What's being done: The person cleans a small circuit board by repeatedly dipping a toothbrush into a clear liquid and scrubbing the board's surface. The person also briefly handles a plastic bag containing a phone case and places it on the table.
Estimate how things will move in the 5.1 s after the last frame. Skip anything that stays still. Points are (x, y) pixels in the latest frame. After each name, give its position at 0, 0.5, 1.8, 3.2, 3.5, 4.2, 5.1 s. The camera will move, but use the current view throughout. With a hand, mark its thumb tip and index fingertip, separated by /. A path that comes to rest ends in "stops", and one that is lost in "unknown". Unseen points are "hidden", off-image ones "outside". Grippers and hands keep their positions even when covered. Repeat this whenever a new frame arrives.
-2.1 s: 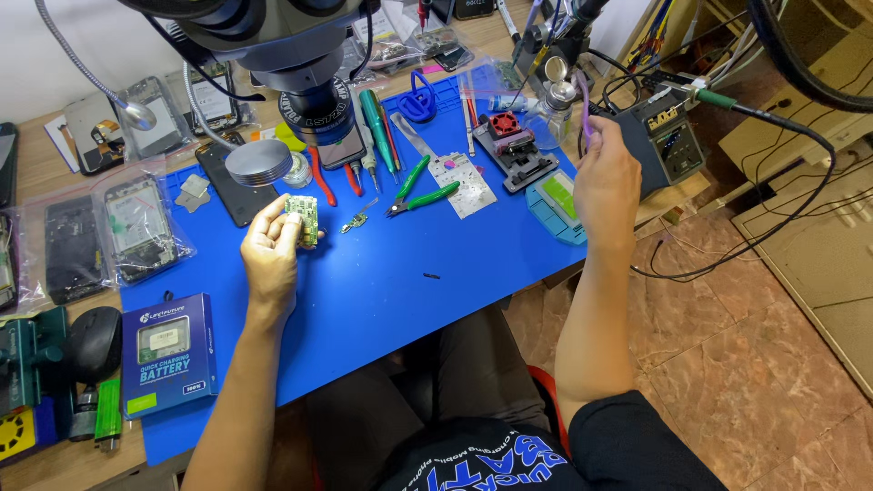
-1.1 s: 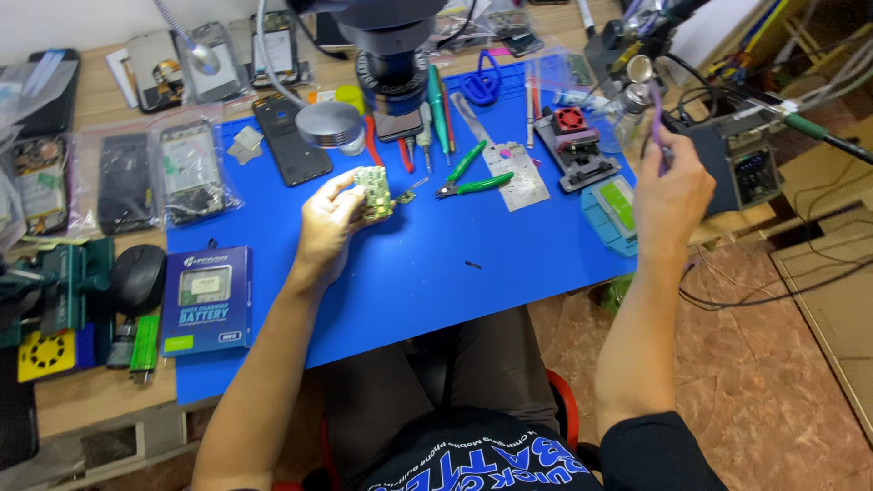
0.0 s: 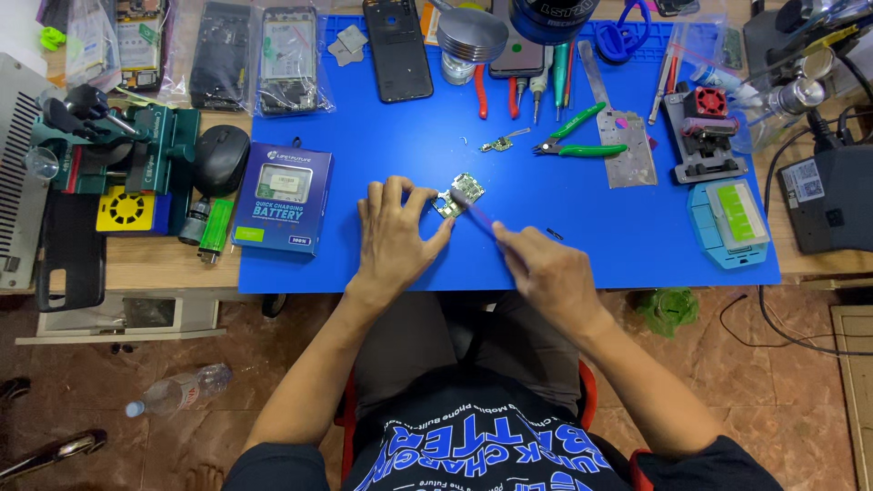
purple toothbrush: (491, 228) (505, 207) (756, 175) (506, 227) (489, 233) (486, 233) (504, 217)
right hand: (502, 249)/(495, 239) (513, 228)/(510, 221) (747, 199)/(753, 181) (518, 245)/(513, 239) (507, 248)/(500, 239) (504, 253)/(491, 239) (517, 240)/(508, 226)

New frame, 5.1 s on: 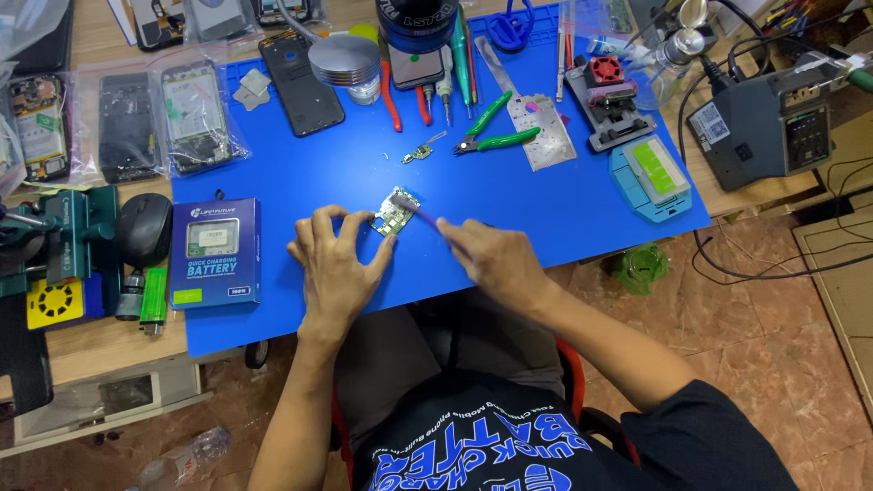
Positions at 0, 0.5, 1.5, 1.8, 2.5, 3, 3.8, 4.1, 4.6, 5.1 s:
purple toothbrush: (432, 222) (447, 209) (718, 48) (697, 126) (296, 171) (333, 133) (329, 144) (334, 145) (337, 148) (407, 160)
clear pump dispenser bottle with metal lid: (674, 59) (674, 59) (683, 72) (666, 150) (290, 184) (275, 179) (295, 170) (297, 170) (299, 169) (305, 170)
left hand: (391, 236)/(368, 224) (392, 239)/(368, 224) (392, 242)/(369, 215) (334, 229)/(329, 214) (260, 225)/(276, 250) (277, 214)/(255, 201) (300, 167)/(262, 152) (299, 169)/(263, 152) (299, 165)/(261, 148) (315, 205)/(280, 192)
right hand: (450, 242)/(438, 230) (459, 225)/(451, 213) (675, 59)/(704, 50) (668, 135)/(677, 139) (288, 195)/(300, 153) (344, 150)/(339, 133) (351, 155)/(338, 145) (359, 151)/(344, 147) (359, 154)/(346, 152) (421, 171)/(413, 165)

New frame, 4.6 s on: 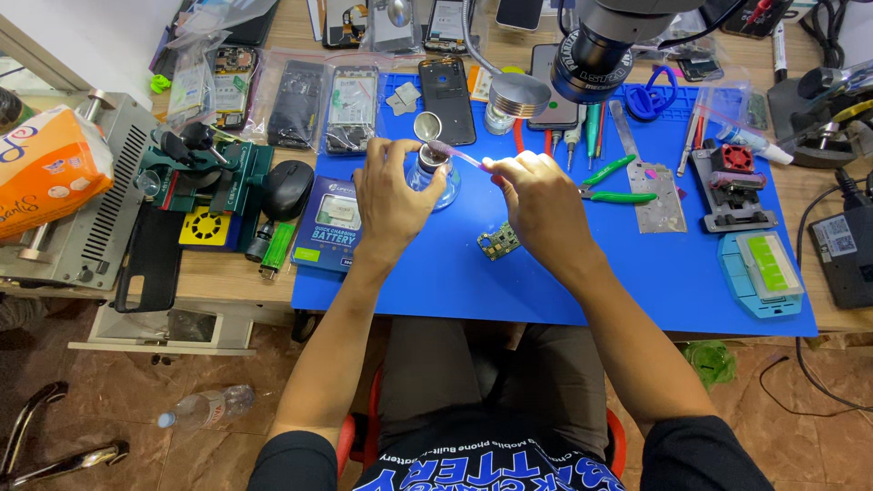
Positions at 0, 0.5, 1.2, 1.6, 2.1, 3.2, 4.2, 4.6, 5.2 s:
small green circuit board: (499, 241) (499, 241) (508, 238) (509, 240) (510, 240) (511, 239) (510, 243) (526, 235) (505, 236)
purple toothbrush: (483, 166) (546, 192) (527, 267) (536, 259) (533, 268) (535, 276) (542, 257) (544, 261) (573, 244)
left hand: (443, 172)/(418, 150) (450, 209)/(426, 190) (501, 260)/(478, 240) (507, 267)/(481, 245) (507, 266)/(480, 249) (501, 269)/(484, 249) (500, 265)/(480, 234) (499, 265)/(485, 230) (506, 263)/(482, 242)
right hand: (501, 176)/(489, 172) (557, 205)/(548, 198) (543, 276)/(534, 270) (549, 275)/(542, 264) (555, 284)/(543, 273) (566, 296)/(546, 281) (561, 271)/(544, 259) (561, 270)/(554, 263) (581, 253)/(574, 245)

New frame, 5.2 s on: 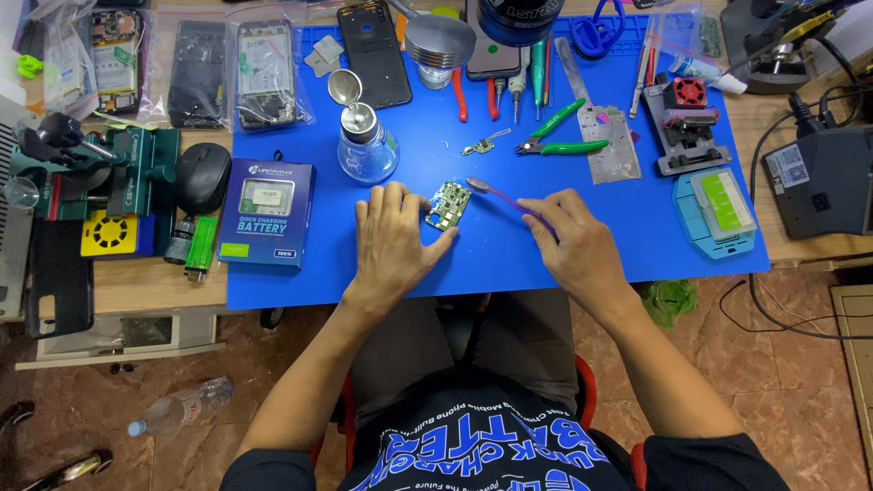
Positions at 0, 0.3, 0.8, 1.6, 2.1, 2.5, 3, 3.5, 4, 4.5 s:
purple toothbrush: (518, 206) (486, 204) (487, 211) (488, 220) (509, 207) (513, 186) (453, 145) (411, 129) (480, 173) (494, 226)
left hand: (452, 233)/(424, 213) (448, 234)/(422, 213) (449, 233)/(422, 213) (416, 216)/(423, 213) (418, 215)/(422, 214) (386, 164)/(348, 140) (374, 136)/(339, 114) (374, 136)/(338, 113) (382, 183)/(373, 175) (449, 232)/(430, 208)
right hand: (527, 215)/(519, 207) (496, 211)/(497, 210) (498, 221)/(496, 219) (503, 232)/(498, 227) (521, 218)/(520, 218) (521, 195)/(517, 192) (464, 156)/(458, 144) (423, 138)/(421, 136) (492, 180)/(487, 174) (503, 234)/(504, 231)

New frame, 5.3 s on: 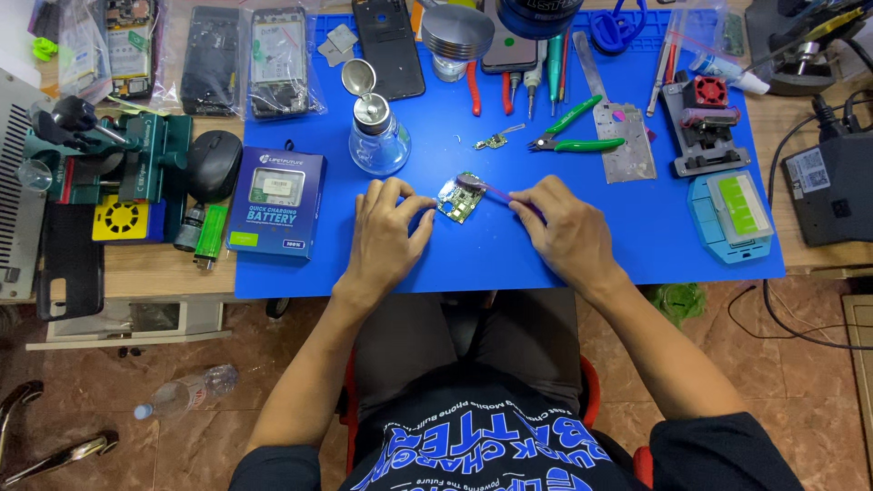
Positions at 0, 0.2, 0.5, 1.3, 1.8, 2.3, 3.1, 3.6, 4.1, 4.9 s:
purple toothbrush: (506, 200) (492, 214) (503, 202) (502, 208) (491, 205) (484, 202) (501, 197) (504, 189) stops
plastic bag with blue phone case: (82, 52) (82, 52) (82, 52) (82, 52) (82, 52) (82, 52) (82, 52) (82, 52) (72, 48) outside
left hand: (430, 212)/(431, 210) (413, 202)/(421, 197) (419, 203)/(424, 197) (453, 220)/(431, 202) (454, 221)/(432, 202) (453, 221)/(430, 204) (451, 223)/(428, 203) (448, 219)/(413, 186) (153, 22)/(116, 22) outside
right hand: (512, 202)/(514, 203) (501, 215)/(503, 216) (512, 207)/(511, 207) (508, 211)/(509, 208) (498, 207)/(503, 206) (493, 203)/(497, 204) (509, 206)/(511, 205) (515, 192)/(519, 188) (512, 198)/(517, 181) (518, 193)/(520, 183)

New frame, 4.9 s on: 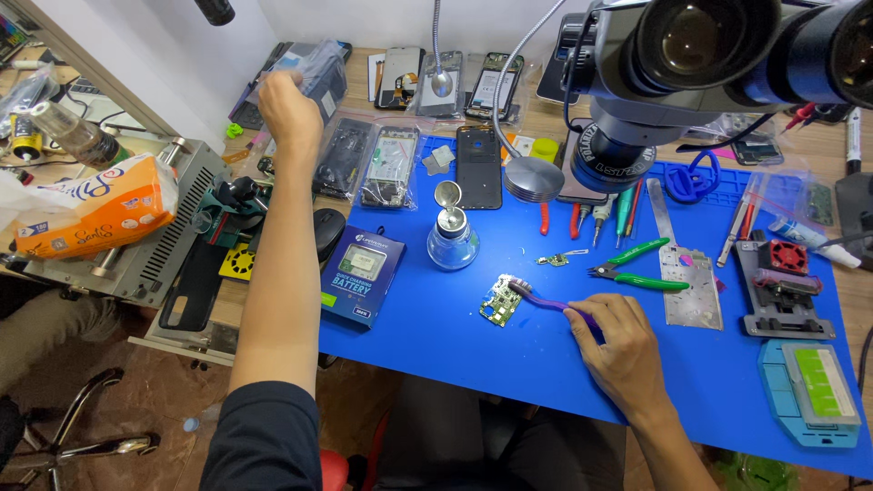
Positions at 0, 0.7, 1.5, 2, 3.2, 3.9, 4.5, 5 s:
plastic bag with blue phone case: (316, 82) (349, 90) (350, 99) (352, 116) (348, 141) (343, 147) (342, 146) (324, 105)
left hand: (289, 105)/(300, 77) (310, 86)/(314, 63) (301, 103)/(322, 75) (295, 113)/(330, 86) (320, 96)/(334, 94) (347, 141)/(322, 129) (340, 137)/(330, 109) (315, 104)/(301, 115)

